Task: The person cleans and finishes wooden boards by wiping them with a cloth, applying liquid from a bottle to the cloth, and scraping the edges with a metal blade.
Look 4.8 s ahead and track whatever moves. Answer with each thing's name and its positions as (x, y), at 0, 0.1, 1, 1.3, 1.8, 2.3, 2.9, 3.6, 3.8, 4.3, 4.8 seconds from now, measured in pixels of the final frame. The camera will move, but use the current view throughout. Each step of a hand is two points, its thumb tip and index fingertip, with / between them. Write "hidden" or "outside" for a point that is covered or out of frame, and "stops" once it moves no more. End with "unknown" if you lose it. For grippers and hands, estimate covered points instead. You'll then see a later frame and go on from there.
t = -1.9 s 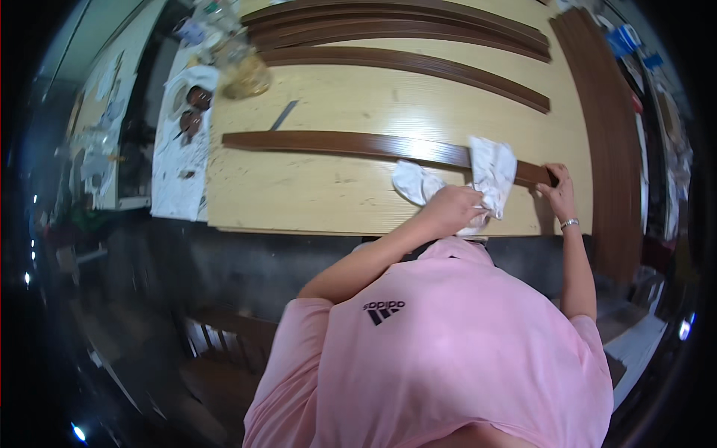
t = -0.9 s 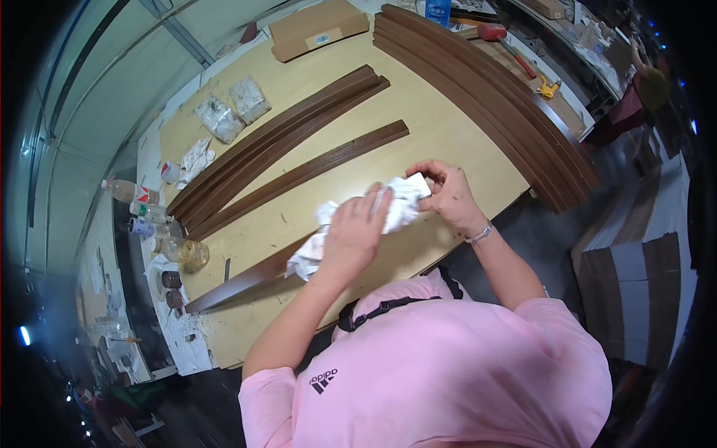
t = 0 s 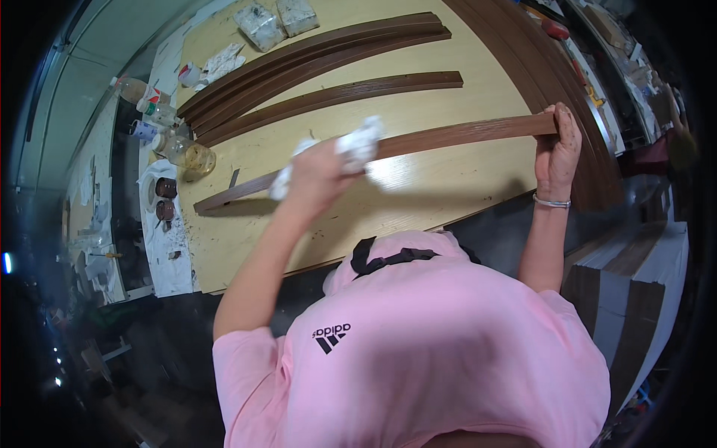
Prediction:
long brown wooden board: (390, 147) (373, 148) (391, 150) (417, 142) (376, 154) (385, 153) (335, 163) (418, 144) (367, 151) (393, 155) (402, 155)
white wiping cloth: (342, 155) (249, 176) (516, 134) (296, 163) (534, 118) (232, 188) (548, 129) (314, 128) (494, 96) (224, 176) (248, 168)
left hand: (359, 170)/(352, 146) (268, 193)/(257, 178) (491, 163)/(531, 134) (311, 174)/(304, 151) (514, 172)/(537, 139) (241, 204)/(236, 189) (534, 131)/(554, 96) (303, 147)/(298, 114) (514, 154)/(544, 119) (225, 194)/(232, 177) (260, 185)/(251, 165)
right hand: (562, 107)/(555, 104) (560, 104)/(552, 101) (554, 121)/(545, 110) (543, 123)/(536, 113) (572, 141)/(558, 121) (570, 134)/(563, 120) (579, 130)/(562, 117) (571, 138)/(565, 126) (573, 131)/(566, 119) (594, 140)/(587, 136) (613, 137)/(607, 139)

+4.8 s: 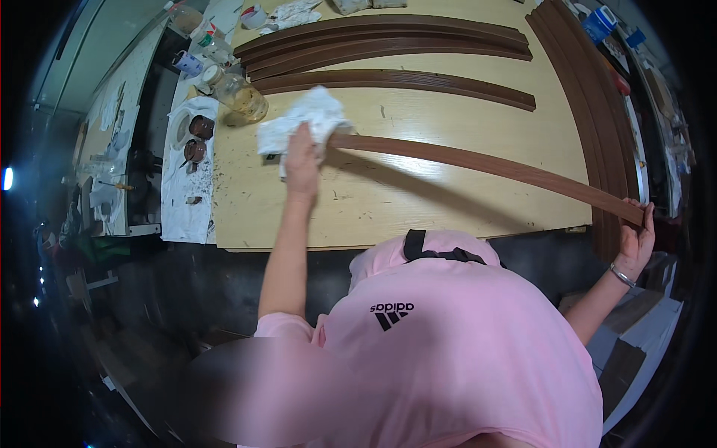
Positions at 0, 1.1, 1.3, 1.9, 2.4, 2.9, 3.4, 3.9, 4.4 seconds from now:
long brown wooden board: (459, 158) (534, 179) (580, 198) (554, 180) (460, 166) (461, 165) (535, 182) (550, 190) (457, 176)
white wiping cloth: (305, 127) (573, 207) (500, 176) (303, 118) (288, 149) (281, 156) (460, 88) (453, 152) (238, 145)
left hand: (314, 147)/(309, 124) (595, 225)/(624, 201) (525, 204)/(551, 176) (328, 130)/(331, 102) (313, 146)/(314, 133) (282, 139)/(282, 136) (514, 78)/(512, 60) (496, 186)/(519, 160) (245, 131)/(242, 116)
right hand: (650, 206)/(644, 206) (630, 204)/(628, 189) (614, 198)/(620, 189) (639, 208)/(648, 191) (645, 230)/(650, 227) (662, 239)/(665, 236) (664, 215)/(649, 209) (651, 212)/(634, 206) (650, 221)/(636, 219)

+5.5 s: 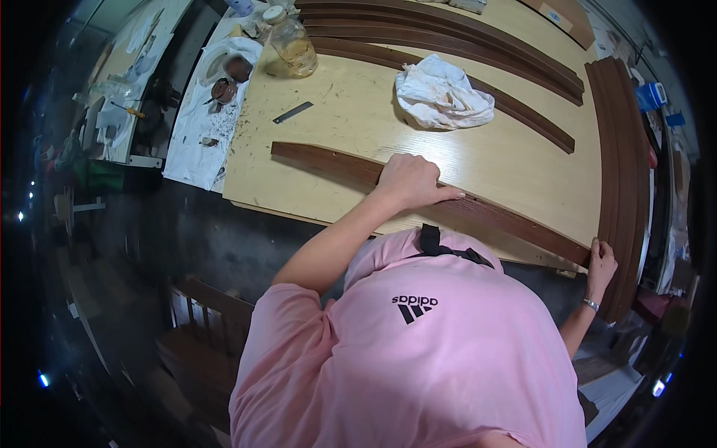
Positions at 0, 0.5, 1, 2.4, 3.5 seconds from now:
long brown wooden board: (448, 202) (444, 190) (448, 189) (585, 249) (582, 248)
small sandpaper piece: (208, 141) (208, 141) (208, 141) (630, 260) (621, 255)
left hand: (457, 197)/(422, 189) (415, 155)/(408, 148) (203, 149)/(207, 134) (613, 249)/(628, 251) (609, 239)/(619, 244)
right hand: (597, 241)/(600, 244) (634, 254)/(628, 246) (639, 246)/(634, 244) (607, 257)/(610, 237) (601, 257)/(604, 235)

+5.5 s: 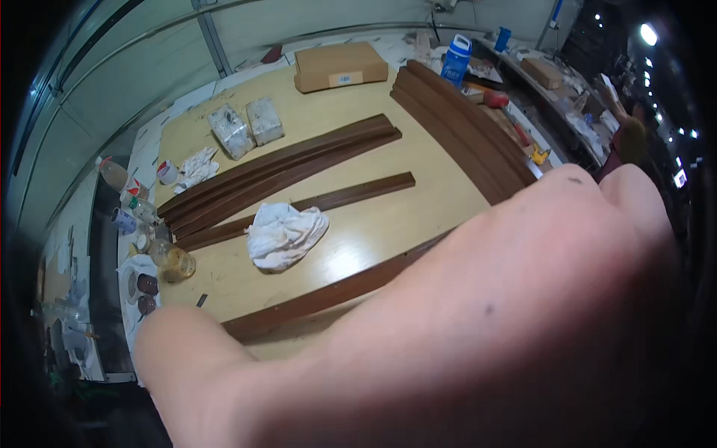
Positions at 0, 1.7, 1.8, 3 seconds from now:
long brown wooden board: (358, 284) hidden hidden (283, 306)
left hand: (526, 298)/(537, 271) (447, 208)/(454, 195) (434, 222)/(443, 209) (294, 251)/(313, 237)
right hand: (472, 236)/(471, 231) (438, 232)/(433, 230) (437, 235)/(432, 233) (293, 277)/(279, 252)

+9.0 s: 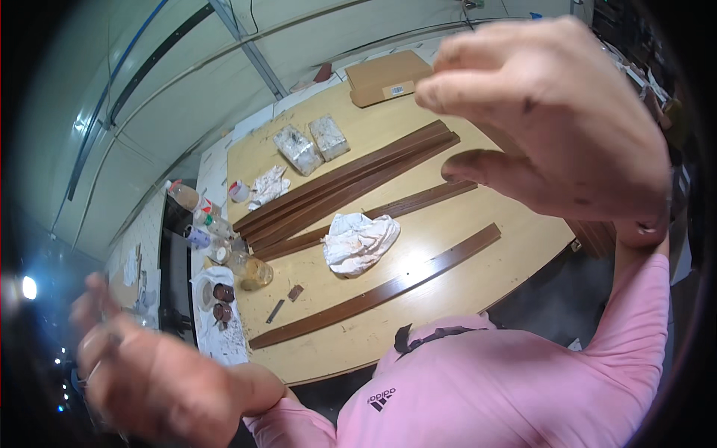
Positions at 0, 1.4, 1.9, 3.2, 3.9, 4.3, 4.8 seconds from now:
long brown wooden board: (381, 293) (383, 296) (383, 290) (436, 267) (439, 275) (458, 267) (454, 266)
white wiping cloth: (358, 243) (435, 269) (349, 242) stops
small sandpaper piece: (295, 292) (295, 292) (295, 292) (456, 228) (474, 232) (481, 230) (475, 230)
left hand: (163, 412)/(88, 364) (432, 284)/(444, 269) (332, 283)/(321, 268) (451, 240)/(455, 222) (465, 242)/(475, 235) (474, 244)/(486, 234) (465, 246)/(482, 236)
right hand: (486, 159)/(459, 102) (496, 248)/(491, 229) (507, 223)/(502, 211) (499, 234)/(494, 219) (499, 250)/(494, 227) (502, 244)/(496, 221) (503, 244)/(497, 220)

